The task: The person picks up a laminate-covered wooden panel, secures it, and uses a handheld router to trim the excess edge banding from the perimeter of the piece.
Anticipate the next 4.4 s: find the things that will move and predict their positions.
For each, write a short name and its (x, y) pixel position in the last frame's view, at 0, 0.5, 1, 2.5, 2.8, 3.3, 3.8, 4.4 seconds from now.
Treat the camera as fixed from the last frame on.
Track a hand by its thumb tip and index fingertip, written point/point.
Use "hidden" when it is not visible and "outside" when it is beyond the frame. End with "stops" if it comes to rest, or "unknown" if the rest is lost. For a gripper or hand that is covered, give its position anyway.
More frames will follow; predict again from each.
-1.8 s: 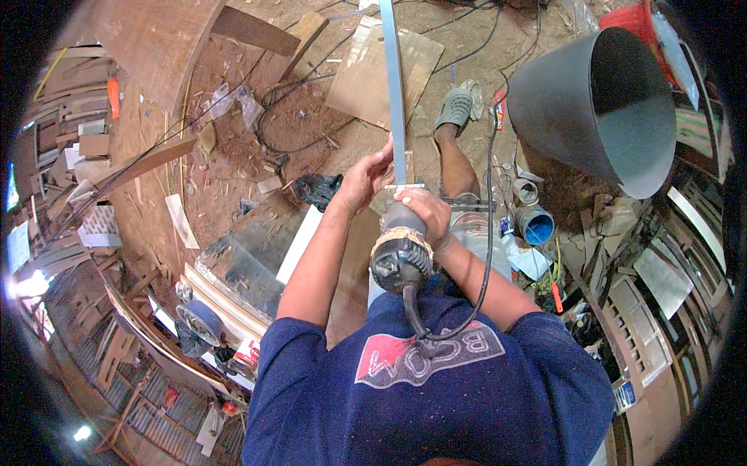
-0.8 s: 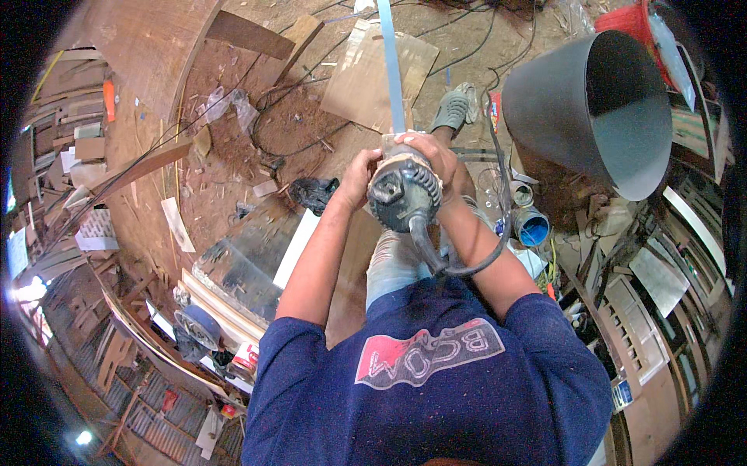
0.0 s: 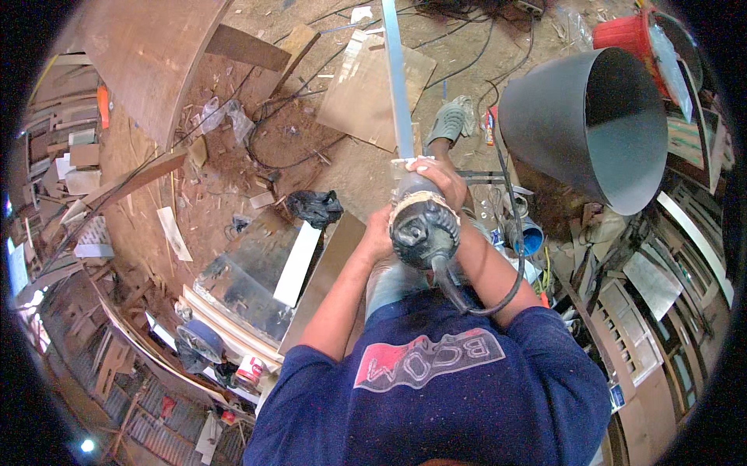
handheld corded trim router: (423, 217) (423, 161) (410, 98) outside outside outside outside (558, 67)
laminated wooden panel with grey-blue edge banding: (403, 122) (402, 106) (398, 66) (404, 71) (404, 67) (402, 64) (374, 48) (376, 13)
left hand: (415, 228)/(413, 211) (416, 227)/(414, 213) (426, 207)/(406, 171) (426, 147)/(408, 122) (428, 155)/(406, 125) (427, 156)/(405, 128) (388, 131)/(370, 121) (336, 51)/(327, 40)
right hand: (406, 188)/(421, 168) (407, 133)/(421, 115) (403, 85)/(412, 65) outside outside outside outside (518, 70)/(531, 44)

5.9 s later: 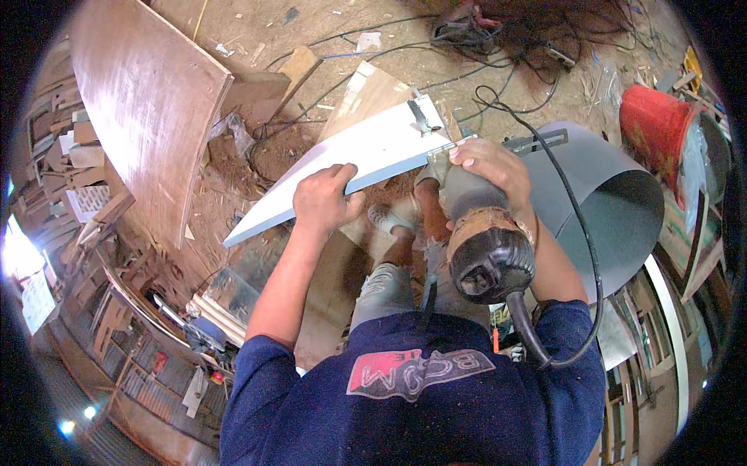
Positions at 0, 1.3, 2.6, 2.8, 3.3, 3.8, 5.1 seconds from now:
handheld corded trim router: (481, 227) (493, 256) (467, 209) (467, 183) (543, 247) (507, 256) (508, 371)
laminated wooden panel with grey-blue edge banding: (348, 161) (370, 160) (349, 163) (348, 162) (380, 156) (379, 159) (343, 219)
left hand: (357, 192)/(351, 175) (350, 196)/(352, 174) (359, 196)/(356, 175) (356, 193)/(352, 173) (347, 193)/(348, 173) (346, 189)/(344, 178) (342, 231)/(337, 218)
right hand: (467, 188)/(465, 164) (477, 217)/(482, 199) (449, 168)/(454, 137) (450, 143)/(456, 113) (502, 219)/(542, 185) (477, 254)/(502, 209) (475, 363)/(496, 352)

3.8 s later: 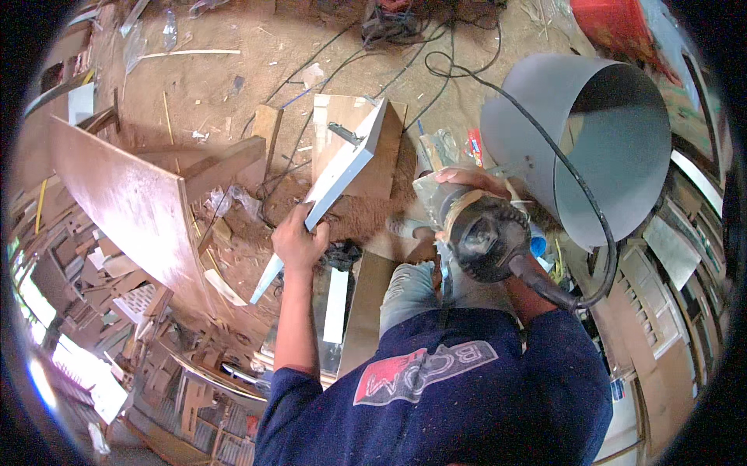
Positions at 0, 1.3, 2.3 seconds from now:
handheld corded trim router: (476, 226) (540, 343) (522, 296)
laminated wooden panel with grey-blue edge banding: (335, 183) (340, 245) (317, 229)
left hand: (318, 221)/(311, 213) (342, 256)/(338, 245) (312, 247)/(302, 238)
right hand: (444, 236)/(448, 181) (503, 344)/(519, 326) (487, 313)/(496, 285)

